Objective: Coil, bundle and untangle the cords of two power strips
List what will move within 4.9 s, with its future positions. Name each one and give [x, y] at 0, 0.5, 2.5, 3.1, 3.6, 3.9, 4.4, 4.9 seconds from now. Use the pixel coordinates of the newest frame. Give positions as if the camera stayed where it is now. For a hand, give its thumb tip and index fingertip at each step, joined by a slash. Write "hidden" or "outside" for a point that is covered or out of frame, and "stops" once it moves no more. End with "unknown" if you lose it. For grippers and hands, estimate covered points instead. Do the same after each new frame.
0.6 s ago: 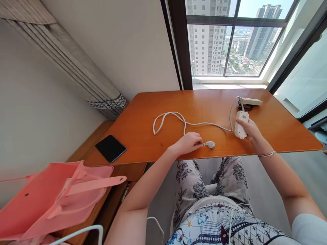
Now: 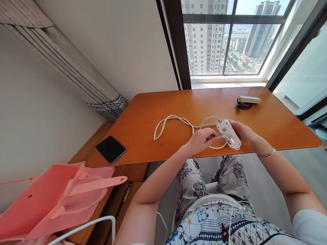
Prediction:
white power strip with white cord: [228, 134] [230, 129] [284, 121] stops
cream power strip with black cord: [249, 100] [249, 100] [249, 101] [232, 107] [216, 109] [216, 109] [221, 101] [249, 97]
left hand: [218, 138]/[215, 140] [216, 138]/[214, 135] [158, 116]/[159, 114] [197, 121]/[198, 117] [207, 116]/[208, 115] [200, 112]/[199, 113] [203, 106]/[203, 111] [151, 97]/[158, 102]
right hand: [225, 123]/[222, 126] [225, 136]/[223, 124] [246, 111]/[244, 105] [221, 107]/[223, 109] [219, 111]/[213, 106] [217, 111]/[214, 107] [222, 103]/[214, 97] [250, 102]/[250, 94]

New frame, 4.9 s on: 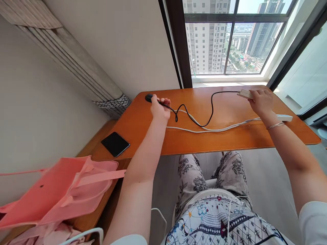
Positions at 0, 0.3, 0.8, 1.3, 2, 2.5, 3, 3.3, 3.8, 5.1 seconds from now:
white power strip with white cord: [283, 118] [283, 118] [283, 118] [283, 118] [278, 117] [280, 118] [263, 119] [241, 120] [225, 121] [222, 126]
cream power strip with black cord: [249, 95] [296, 99] [288, 113] [276, 111] [281, 111] [281, 112] [257, 109] [242, 113] [224, 113] [222, 116]
left hand: [153, 95]/[159, 99] [115, 105]/[123, 113] [137, 101]/[139, 109] [157, 107]/[151, 104] [195, 129]/[194, 120] [193, 128]/[190, 127] [188, 117]/[189, 114] [198, 112]/[193, 114] [214, 118]/[211, 103] [213, 123]/[210, 124]
right hand: [249, 99]/[250, 92] [295, 103]/[299, 97] [293, 117]/[292, 110] [269, 114]/[271, 109] [227, 126]/[224, 114] [228, 125]/[228, 124] [240, 80]/[245, 84] [243, 41]/[250, 55] [214, 29]/[220, 59] [235, 29]/[239, 44]

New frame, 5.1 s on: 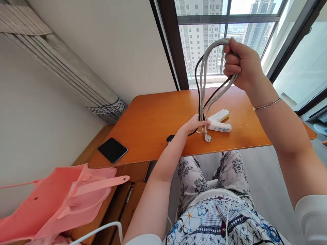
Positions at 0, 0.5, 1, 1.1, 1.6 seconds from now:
white power strip with white cord: [220, 127] [220, 127] [204, 128] [203, 127] [200, 127]
cream power strip with black cord: [219, 116] [219, 117] [207, 119] [207, 119] [203, 124]
left hand: [211, 123]/[208, 124] [212, 123]/[209, 123] [199, 109]/[193, 118] [198, 107]/[191, 116] [183, 93]/[182, 105]
right hand: [228, 30]/[232, 46] [258, 26]/[257, 34] [239, 84]/[242, 89] [235, 98]/[238, 94] [223, 129]/[226, 125]

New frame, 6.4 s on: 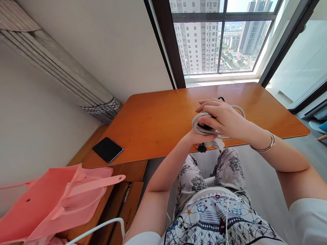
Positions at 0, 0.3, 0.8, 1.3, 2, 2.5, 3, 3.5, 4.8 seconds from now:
white power strip with white cord: [218, 142] [217, 141] [220, 139] [212, 139] [209, 136] [195, 138] [175, 120] [191, 133] [201, 119]
cream power strip with black cord: [205, 135] [206, 138] [206, 132] [204, 130] [190, 121] [174, 122] [144, 114] [178, 131] [174, 122]
left hand: [218, 135]/[212, 127] [217, 129]/[213, 118] [215, 124]/[210, 120] [213, 134]/[211, 113] [207, 124]/[209, 120] [198, 127]/[198, 125] [172, 113]/[173, 113] [185, 121]/[184, 120] [196, 112]/[194, 112]
right hand: [197, 118]/[197, 122] [201, 112]/[200, 115] [201, 138]/[199, 117] [220, 111]/[224, 112] [255, 80]/[257, 92] [257, 79]/[262, 82] [259, 112]/[258, 118] [203, 119]/[216, 91] [215, 104]/[216, 105]

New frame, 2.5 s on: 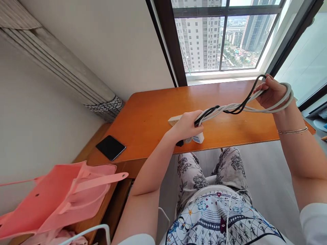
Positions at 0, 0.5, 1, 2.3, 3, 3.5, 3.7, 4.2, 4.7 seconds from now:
white power strip with white cord: [197, 137] [177, 119] [193, 132] [204, 118] [233, 144] [219, 165] [226, 162] [238, 161] [230, 144]
cream power strip with black cord: [176, 121] [146, 112] [180, 130] [176, 121] [229, 136] [234, 131] [245, 135] [226, 135] [210, 123]
left hand: [200, 126]/[200, 124] [174, 112]/[175, 112] [186, 120]/[186, 119] [198, 111]/[196, 110] [217, 131]/[206, 126] [204, 149]/[201, 140] [202, 160]/[196, 147] [211, 140]/[206, 138] [207, 117]/[202, 112]
right hand: [261, 77]/[267, 80] [263, 111]/[261, 118] [205, 118]/[219, 89] [217, 103]/[219, 103] unknown

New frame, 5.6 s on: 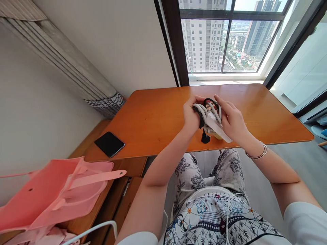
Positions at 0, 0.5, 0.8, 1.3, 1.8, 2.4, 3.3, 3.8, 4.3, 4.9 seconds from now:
white power strip with white cord: [216, 127] [213, 116] [209, 113] [211, 116] [210, 118] stops
cream power strip with black cord: [213, 132] [208, 114] [207, 113] [209, 116] [213, 117] stops
left hand: [206, 99]/[205, 102] [209, 98]/[208, 91] [208, 107]/[209, 96] [207, 110]/[214, 102] [210, 111]/[212, 109] [211, 113]/[212, 106] [211, 111]/[208, 112] [214, 109]/[212, 110] [210, 106]/[209, 110] [210, 108]/[211, 111]
right hand: [221, 111]/[212, 95] [204, 118]/[210, 91] [208, 115]/[211, 92] [211, 118]/[214, 97] [215, 113]/[214, 106] [215, 114]/[213, 104] [214, 115]/[212, 112] [216, 111]/[214, 110] [214, 112]/[213, 111] [216, 111]/[212, 112]

